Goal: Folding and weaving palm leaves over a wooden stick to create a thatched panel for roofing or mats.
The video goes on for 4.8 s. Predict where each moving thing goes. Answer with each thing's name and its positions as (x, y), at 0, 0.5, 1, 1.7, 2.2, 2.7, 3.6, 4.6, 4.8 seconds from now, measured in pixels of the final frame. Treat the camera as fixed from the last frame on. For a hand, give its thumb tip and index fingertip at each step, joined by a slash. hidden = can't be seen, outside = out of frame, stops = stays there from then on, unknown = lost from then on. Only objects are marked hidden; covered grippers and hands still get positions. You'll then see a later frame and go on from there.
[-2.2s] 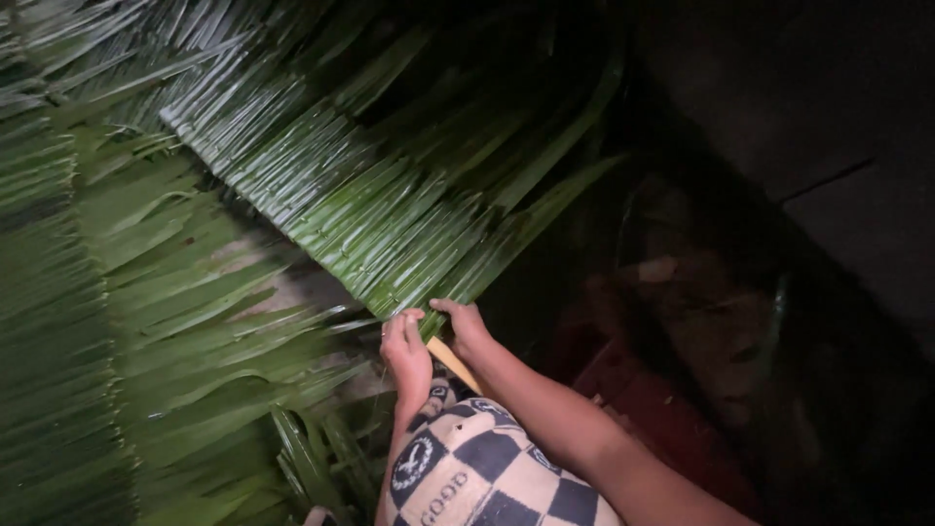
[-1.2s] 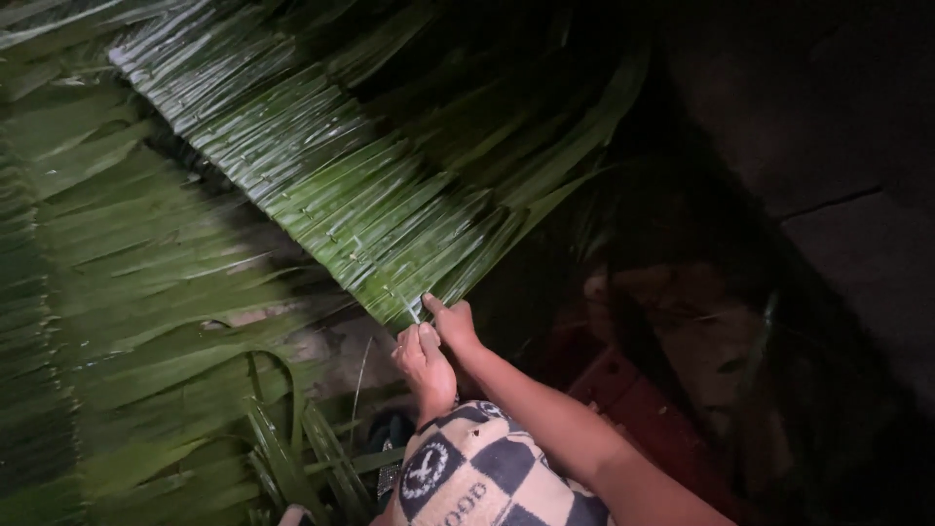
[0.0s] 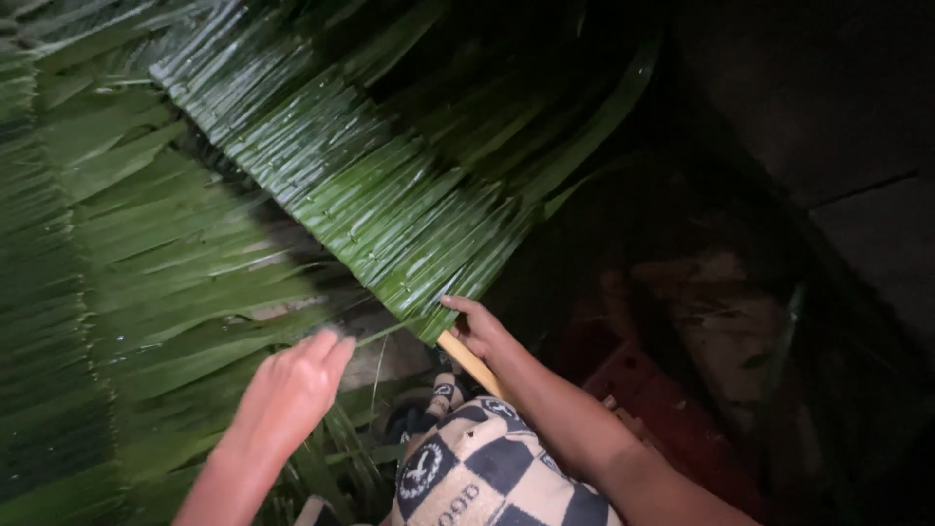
thin green stitching strip: (377, 336) (327, 306) (333, 268) (351, 251) (422, 321) (428, 322) (447, 351) (379, 346) (351, 325)
left hand: (333, 361)/(341, 347) (251, 312)/(238, 284) (408, 302)/(405, 295) (414, 314)/(394, 305) (398, 313)/(417, 331) (413, 318)/(432, 342) (425, 350)/(433, 354) (257, 372)/(290, 338) (248, 324)/(255, 308)
right hand: (448, 304)/(441, 305) (451, 301)/(444, 303) (436, 302)/(440, 278) (443, 305)/(458, 313) (446, 301)/(453, 309) (437, 304)/(440, 316) (449, 310)/(449, 325) stops

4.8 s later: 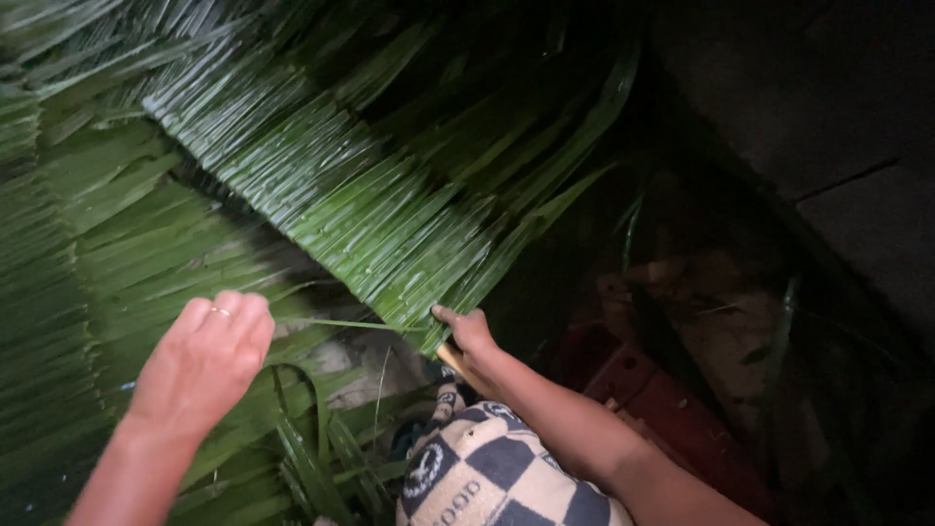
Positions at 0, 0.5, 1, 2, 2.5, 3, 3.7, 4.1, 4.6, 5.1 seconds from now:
thatched palm leaf panel: (336, 197) (330, 186) (327, 184) (321, 212) (303, 251) stops
thin green stitching strip: (339, 323) (411, 305) (409, 299) (399, 326) (393, 340) stops
left hand: (238, 327)/(245, 311) (393, 286)/(400, 278) (403, 287)/(389, 278) (162, 441)/(119, 431) unknown
right hand: (439, 310)/(439, 325) (437, 303)/(447, 312) (434, 302)/(446, 313) (480, 312)/(460, 320) (368, 424)/(361, 400) outside outside outside outside outside

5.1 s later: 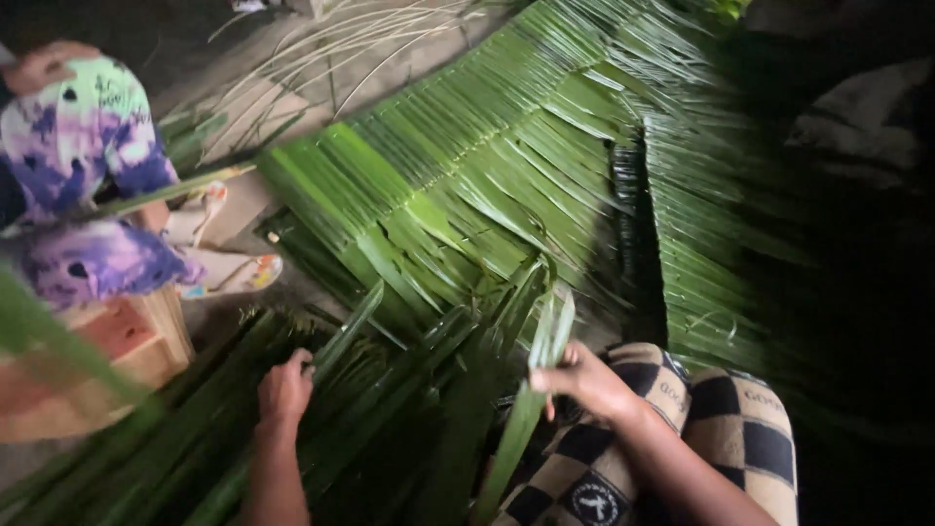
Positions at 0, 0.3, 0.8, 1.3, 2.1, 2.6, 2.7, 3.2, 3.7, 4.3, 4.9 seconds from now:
long palm leaf with frayed tip: (526, 409) (523, 402) (547, 367) (560, 350) (577, 349) (574, 346) (575, 346) (574, 343) (608, 340) (768, 348) (816, 347)
long glossy palm leaf: (307, 373) (333, 330) (512, 304) (549, 307) (574, 308) (570, 306) (572, 306) (572, 304) (618, 298) (789, 316) (846, 311)
left hand: (308, 374)/(307, 362) (313, 318)/(316, 316) (499, 314)/(481, 287) (527, 311)/(507, 281) (549, 315)/(547, 294) (552, 308)/(542, 282) (552, 308)/(533, 277) (545, 312)/(531, 291) (518, 343)/(502, 332) (771, 347)/(734, 286) (833, 332)/(796, 302)
right hand: (532, 383)/(535, 380) (545, 356)/(567, 348) (620, 291)/(613, 298) (624, 290)/(620, 303) (639, 297)/(632, 301) (646, 290)/(637, 294) (652, 291)/(640, 293) (649, 285)/(643, 294) (758, 281)/(737, 275) (821, 324)/(819, 312) (888, 326)/(879, 327)

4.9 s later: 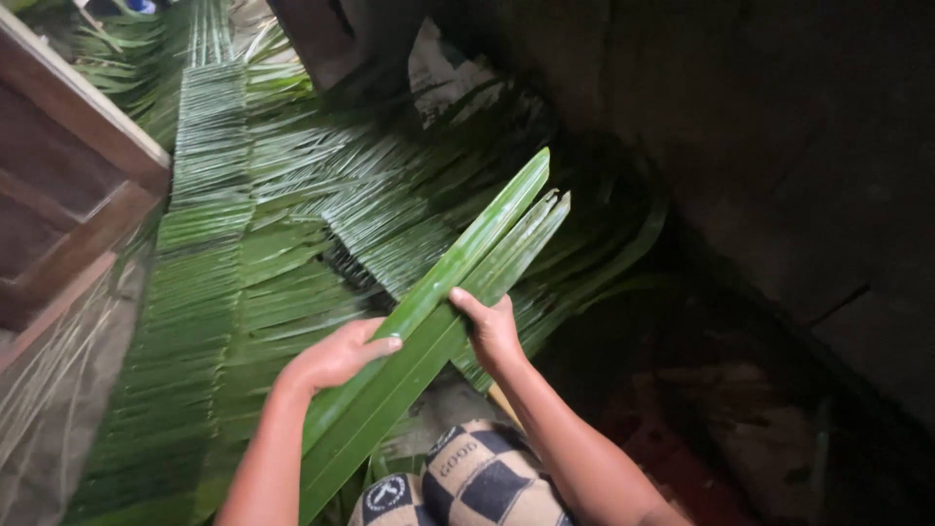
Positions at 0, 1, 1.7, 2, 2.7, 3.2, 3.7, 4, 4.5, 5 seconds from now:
thatched palm leaf panel: (402, 241) (402, 241) (402, 241) (402, 241) (402, 241) (438, 252) (433, 252) (429, 252) (424, 255) (434, 252)
wooden stick: (501, 402) (501, 402) (501, 402) (501, 402) (501, 402) (539, 393) (529, 387) (525, 379) (524, 390) (532, 385)
long palm leaf with frayed tip: (431, 348) (472, 301) (497, 332) (496, 342) (495, 346) (494, 350) (495, 344) (492, 348) (489, 355) (525, 324)
long glossy palm leaf: (416, 310) (459, 287) (482, 321) (481, 333) (482, 334) (483, 337) (481, 333) (478, 336) (476, 343) (508, 313)
left hand: (411, 345)/(401, 323) (452, 300)/(447, 297) (467, 350)/(466, 353) (460, 364)/(460, 369) (462, 361)/(461, 369) (462, 362)/(463, 368) (465, 358)/(450, 348) (458, 386)/(442, 384) (476, 380)/(443, 387) (499, 334)/(483, 347)
right hand: (443, 294)/(459, 281) (487, 274)/(496, 272) (503, 303)/(518, 308) (504, 316)/(518, 319) (502, 322)/(505, 323) (500, 328)/(502, 328) (502, 327)/(501, 330) (502, 324)/(499, 329) (495, 330)/(501, 337) (503, 322)/(507, 330)

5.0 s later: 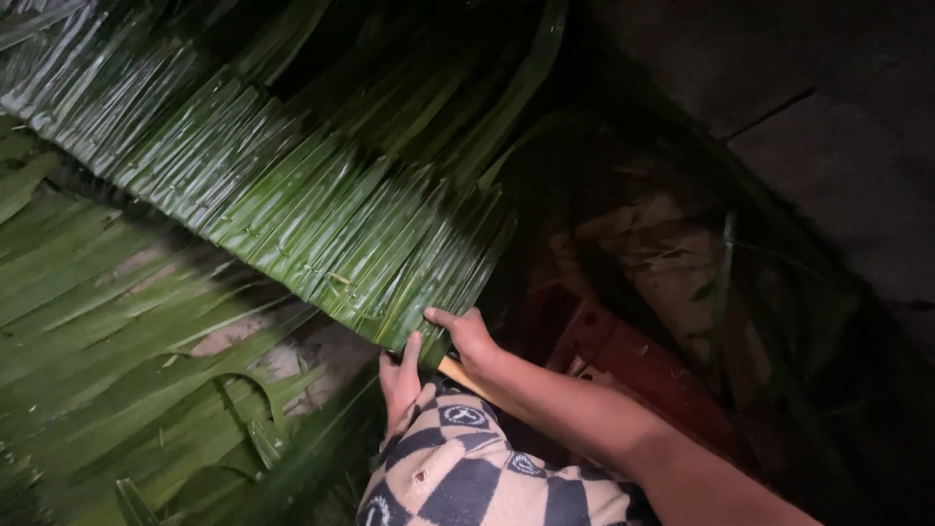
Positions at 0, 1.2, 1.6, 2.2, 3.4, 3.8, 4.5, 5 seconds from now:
wooden stick: (489, 394) (530, 416) (529, 413) (502, 400) (495, 403) (484, 396) stops
long palm leaf with frayed tip: (453, 295) (469, 301) (473, 296) (459, 303) (450, 300) (443, 296) stops
long glossy palm leaf: (424, 285) (439, 274) (440, 269) (427, 284) (421, 280) (412, 275) stops
left hand: (422, 327)/(400, 334) (421, 332)/(417, 328) (421, 328)/(416, 327) (422, 327)/(415, 331) (427, 370)/(428, 390) (409, 353)/(414, 371) (393, 344)/(393, 346) (388, 325)/(382, 331)
right hand: (423, 315)/(430, 313) (665, 133)/(625, 139) (490, 353)/(489, 325) (441, 295)/(454, 297) (439, 298)/(454, 296) (418, 300)/(442, 293) (410, 295)/(439, 290) (404, 293)/(434, 286)

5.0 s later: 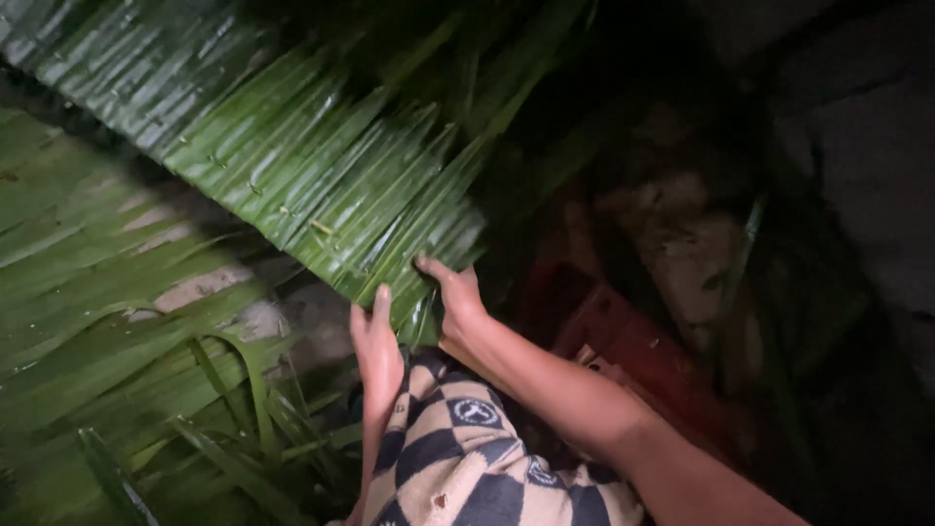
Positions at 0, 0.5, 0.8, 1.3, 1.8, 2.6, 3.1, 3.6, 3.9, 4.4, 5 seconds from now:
thatched palm leaf panel: (256, 139) (251, 139) (257, 141) (256, 144) (250, 136) (269, 127) (273, 131) (270, 126) (278, 122) (267, 138) (268, 136)
wooden stick: (482, 373) (498, 371) (493, 372) (478, 364) (513, 388) (532, 383) (530, 387) (509, 375) (501, 365) (512, 380) (520, 382)
long palm leaf with frayed tip: (443, 256) (456, 243) (456, 245) (450, 246) (451, 253) (462, 234) (464, 254) (460, 247) (461, 241) (469, 249) (467, 247)
long glossy palm leaf: (409, 237) (418, 225) (418, 227) (412, 227) (419, 223) (427, 221) stops
left hand: (386, 289)/(378, 294) (411, 326)/(416, 331) (400, 324)/(400, 338) (402, 309)/(389, 320) (397, 304)/(384, 287) (397, 293)/(404, 286) (398, 294)/(397, 288) (400, 308)/(410, 292) (401, 305)/(388, 283) (380, 273)/(369, 283) (383, 271)/(373, 281)
right hand: (407, 255)/(438, 249) (421, 277)/(446, 259) (427, 288)/(447, 269) (421, 282)/(441, 263) (458, 282)/(452, 266) (522, 194)/(521, 179) (529, 220)/(531, 218) (440, 240)/(440, 240) (446, 236)/(446, 238) (435, 243)/(453, 242) (449, 240)/(469, 230)

